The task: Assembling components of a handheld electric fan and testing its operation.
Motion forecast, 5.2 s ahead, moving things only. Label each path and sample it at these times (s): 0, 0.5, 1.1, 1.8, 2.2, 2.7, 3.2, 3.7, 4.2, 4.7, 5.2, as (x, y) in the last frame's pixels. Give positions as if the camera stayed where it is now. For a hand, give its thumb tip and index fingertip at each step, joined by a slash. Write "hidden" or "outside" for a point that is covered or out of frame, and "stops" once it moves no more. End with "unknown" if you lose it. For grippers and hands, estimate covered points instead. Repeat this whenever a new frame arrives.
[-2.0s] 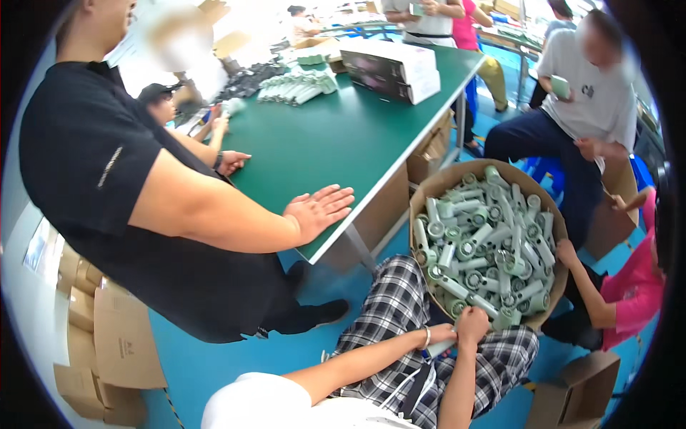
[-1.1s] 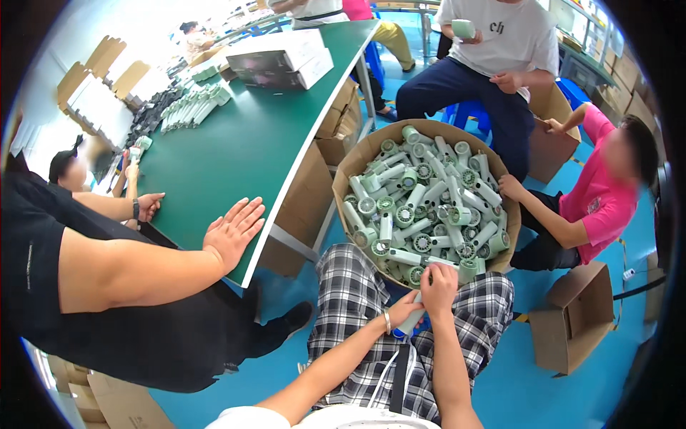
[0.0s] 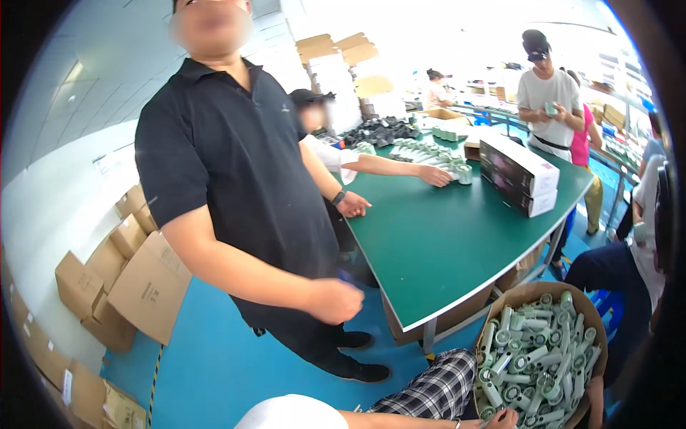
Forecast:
mint green handheld fan: hidden hidden outside (473, 418) (474, 424) (474, 423) (499, 385) (499, 387) (501, 390) (500, 391) (485, 360)
left hand: (484, 427)/(496, 415) (489, 428)/(494, 420) outside/(492, 428) (472, 416)/(476, 415) (475, 419)/(479, 417) (473, 417)/(477, 415) (491, 394)/(495, 384) (490, 397)/(494, 385) (492, 402)/(499, 386) (490, 403)/(498, 387) (480, 384)/(486, 362)
right hand: (506, 409)/(504, 411) (505, 407)/(505, 407) (506, 411)/(508, 411) (491, 400)/(492, 403) (498, 403)/(499, 406) (498, 401)/(503, 401) (512, 410)/(519, 407) stops

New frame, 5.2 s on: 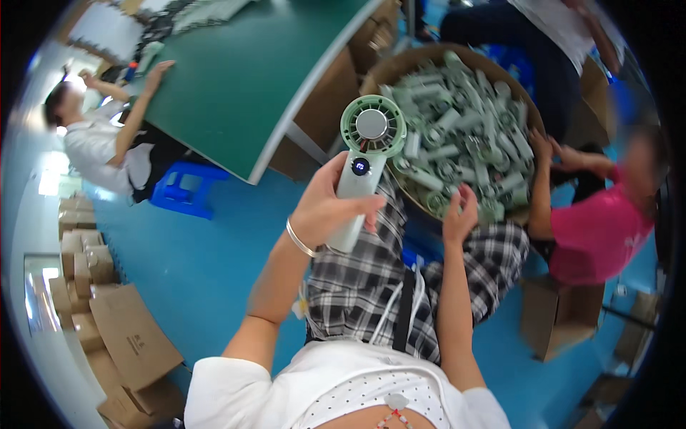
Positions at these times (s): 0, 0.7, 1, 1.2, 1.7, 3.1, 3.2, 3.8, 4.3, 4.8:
mint green handheld fan: (360, 168) (230, 86) (216, 66) (211, 65) (174, 73) (143, 55) (141, 54) hidden hidden hidden
mint green handheld fan: hidden hidden hidden hidden hidden (456, 212) (454, 211) (423, 201) (425, 220) (426, 226)
left hand: (381, 200)/(372, 165) (227, 99)/(219, 89) (209, 78)/(201, 73) (201, 73)/(191, 68) (190, 71)/(181, 66) (434, 213)/(437, 213) (436, 213)/(438, 212) (395, 153)/(417, 156) (422, 168)/(438, 182) (423, 172)/(441, 185)
right hand: (456, 193)/(463, 184) (456, 198)/(462, 190) (458, 204)/(464, 196) (460, 211)/(467, 205) (440, 210)/(446, 202) (472, 188)/(468, 188) (473, 192)/(472, 194) (417, 229)/(427, 208) (422, 224)/(420, 211) (421, 230)/(420, 219)

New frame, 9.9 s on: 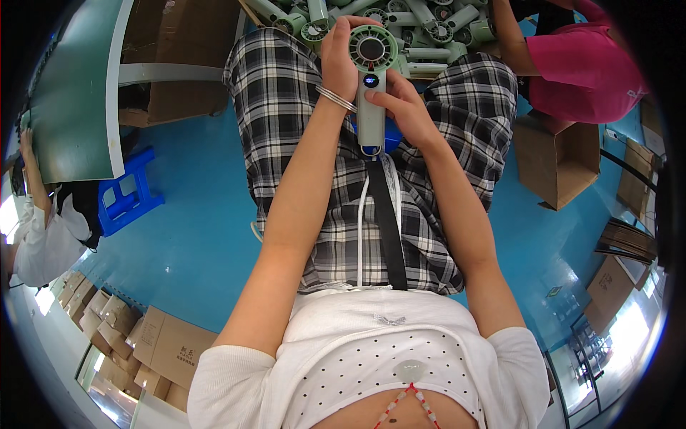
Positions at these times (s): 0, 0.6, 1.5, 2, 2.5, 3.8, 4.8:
mint green handheld fan: (371, 85) (402, 118) (372, 126) (357, 130) (378, 83) (391, 94) (381, 90)
left hand: (337, 18)/(374, 27) (354, 8)/(426, 14) (445, 159)/(494, 152) (353, 24)/(386, 22) (361, 6)/(374, 6) (395, 57)/(391, 38) (388, 50)/(382, 34)
right hand: (367, 94)/(363, 78) (397, 141)/(382, 102) (351, 425)/(256, 369) (376, 196)/(355, 105) (367, 95)/(366, 84) (380, 98)/(376, 85) (374, 98)/(368, 85)

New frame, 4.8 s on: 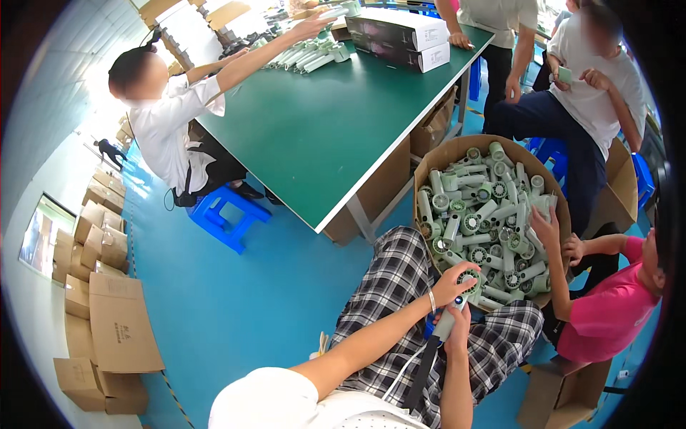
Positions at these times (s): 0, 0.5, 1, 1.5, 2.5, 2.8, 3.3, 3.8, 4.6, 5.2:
mint green handheld fan: (458, 304) (448, 297) (448, 302) (454, 310) (452, 307) (452, 305) (451, 307) (457, 311) (465, 309) (406, 231)
left hand: (476, 280)/(478, 270) (471, 275)/(473, 264) (473, 275)/(479, 270) (490, 275)/(482, 264) (487, 271)/(473, 269) (487, 275)/(475, 267) (485, 282)/(474, 269) (478, 291)/(476, 284) (499, 286)/(494, 277) (416, 178)/(402, 170)
right hand: (451, 306)/(452, 297) (443, 300)/(448, 292) (445, 307)/(452, 299) (445, 308)/(451, 294) (445, 305)/(447, 295) (446, 304)/(448, 295) (447, 303)/(448, 296) (454, 305)/(455, 299) (468, 305)/(472, 300) (386, 236)/(393, 221)

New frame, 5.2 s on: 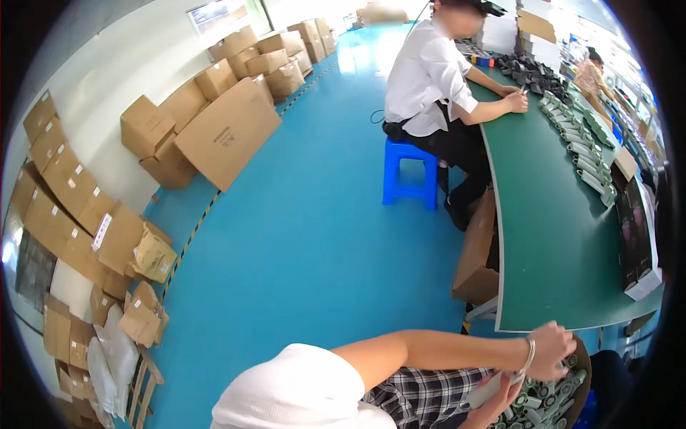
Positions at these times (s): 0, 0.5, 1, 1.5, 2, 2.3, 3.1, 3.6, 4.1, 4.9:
mint green handheld fan: (511, 375) (524, 332) (524, 308) (538, 101) stops
left hand: (561, 376)/(564, 358) (517, 219)/(523, 239) (438, 148)/(464, 149) (536, 250)/(567, 274) (552, 400)/(560, 412) outside (474, 412)/(467, 417) (464, 422)/(460, 420) stops
right hand: (508, 372)/(518, 364) (525, 319)/(536, 320) (541, 293)/(555, 303) (539, 363)/(556, 356) (539, 414)/(565, 403) (485, 426)/(505, 422) outside (456, 417)/(461, 413) stops

